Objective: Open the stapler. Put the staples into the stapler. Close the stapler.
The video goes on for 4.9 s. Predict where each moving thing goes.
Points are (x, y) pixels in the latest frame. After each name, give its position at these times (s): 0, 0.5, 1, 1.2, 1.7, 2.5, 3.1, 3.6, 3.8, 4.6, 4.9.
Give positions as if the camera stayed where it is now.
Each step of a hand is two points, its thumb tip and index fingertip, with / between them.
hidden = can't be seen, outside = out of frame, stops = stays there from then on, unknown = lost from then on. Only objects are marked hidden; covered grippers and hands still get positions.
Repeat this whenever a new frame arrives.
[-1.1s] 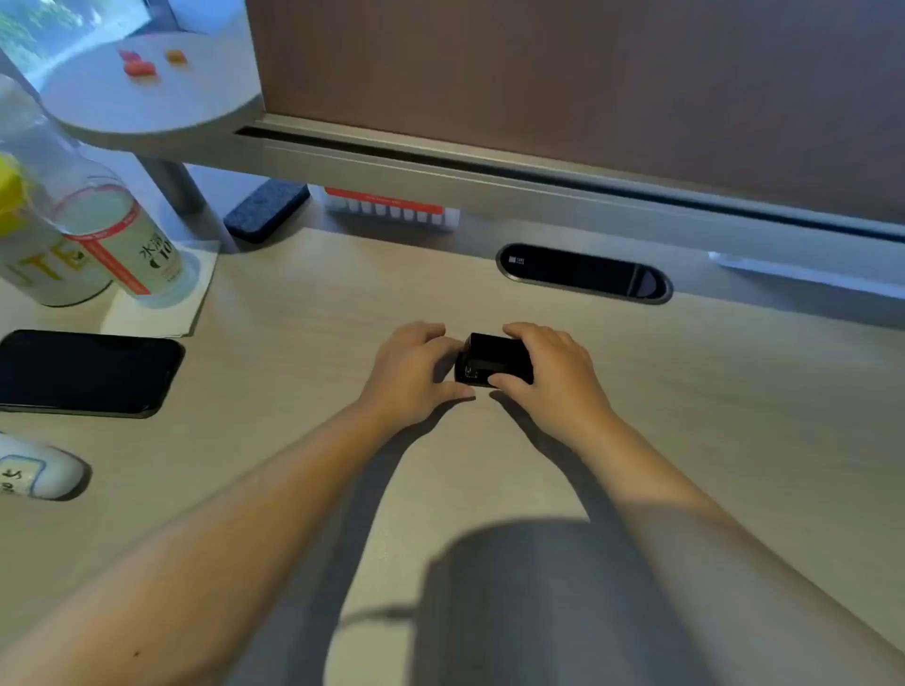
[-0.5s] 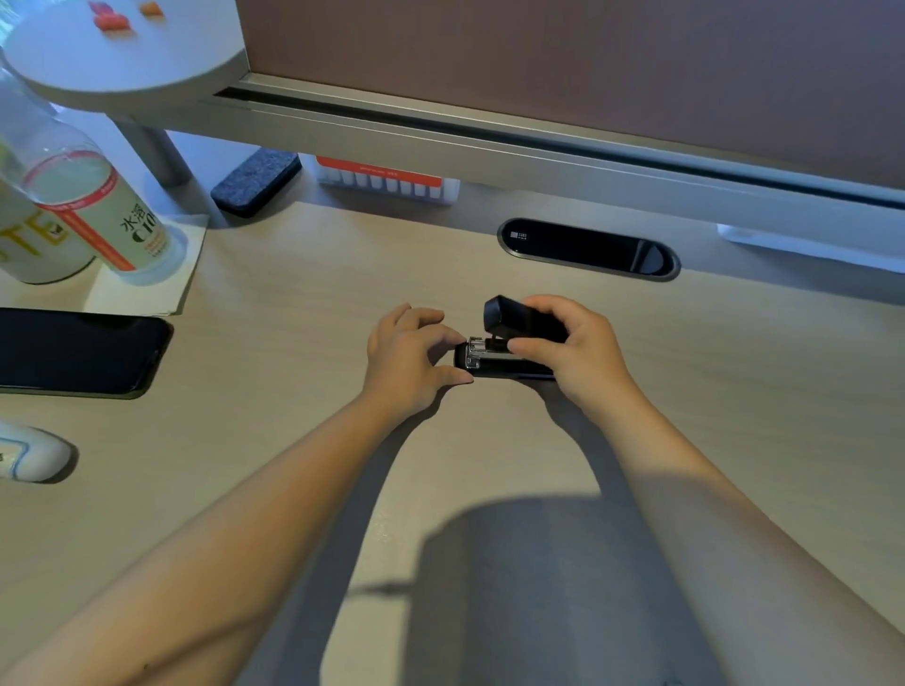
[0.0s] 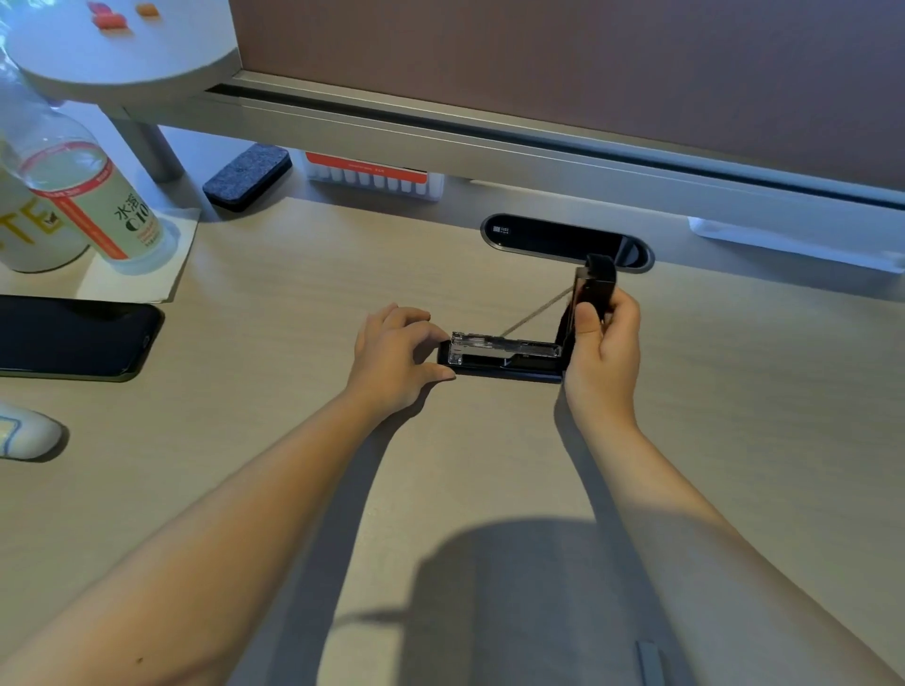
black stapler: (512, 356) (521, 359) (526, 472) (529, 547) (531, 578) (502, 654) (493, 654) (483, 651) (484, 623) (470, 650) (465, 644)
silver strip of staples: (651, 663) (651, 663) (651, 663) (651, 663) outside (469, 654) (469, 650) (456, 637) (416, 619) stops
left hand: (451, 367)/(444, 334) (454, 373)/(443, 338) (457, 490)/(450, 452) (448, 569)/(439, 520) (447, 604)/(434, 543) (419, 663)/(419, 603) (420, 666)/(421, 607) (418, 662)/(423, 607) (397, 633)/(396, 574) (382, 616)/(382, 563) (391, 621)/(389, 561)
right hand: (588, 300)/(592, 280) (642, 343)/(617, 344) (576, 577)/(603, 514) outside/(640, 642) outside/(642, 662) outside/(479, 635) outside/(502, 664) outside/(456, 652) (510, 684)/(537, 625) (589, 683)/(662, 646) (498, 652)/(507, 587)

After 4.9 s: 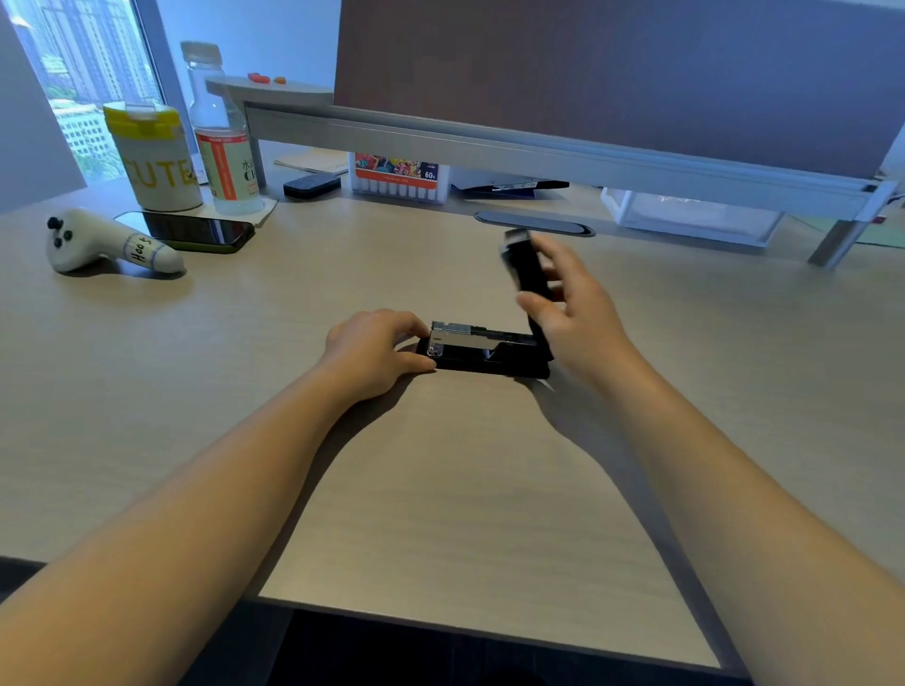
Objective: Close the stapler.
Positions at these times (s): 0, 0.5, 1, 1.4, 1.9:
black stapler: (492, 349) (483, 338) (487, 341) (491, 341) (487, 285)
left hand: (434, 355)/(429, 329) (445, 343)/(433, 325) (450, 296)/(441, 318) (456, 353)/(436, 330) (447, 294)/(439, 279)
right hand: (517, 289)/(519, 229) (489, 332)/(498, 279) (517, 349)/(520, 322) (520, 365)/(534, 320) (511, 302)/(523, 279)

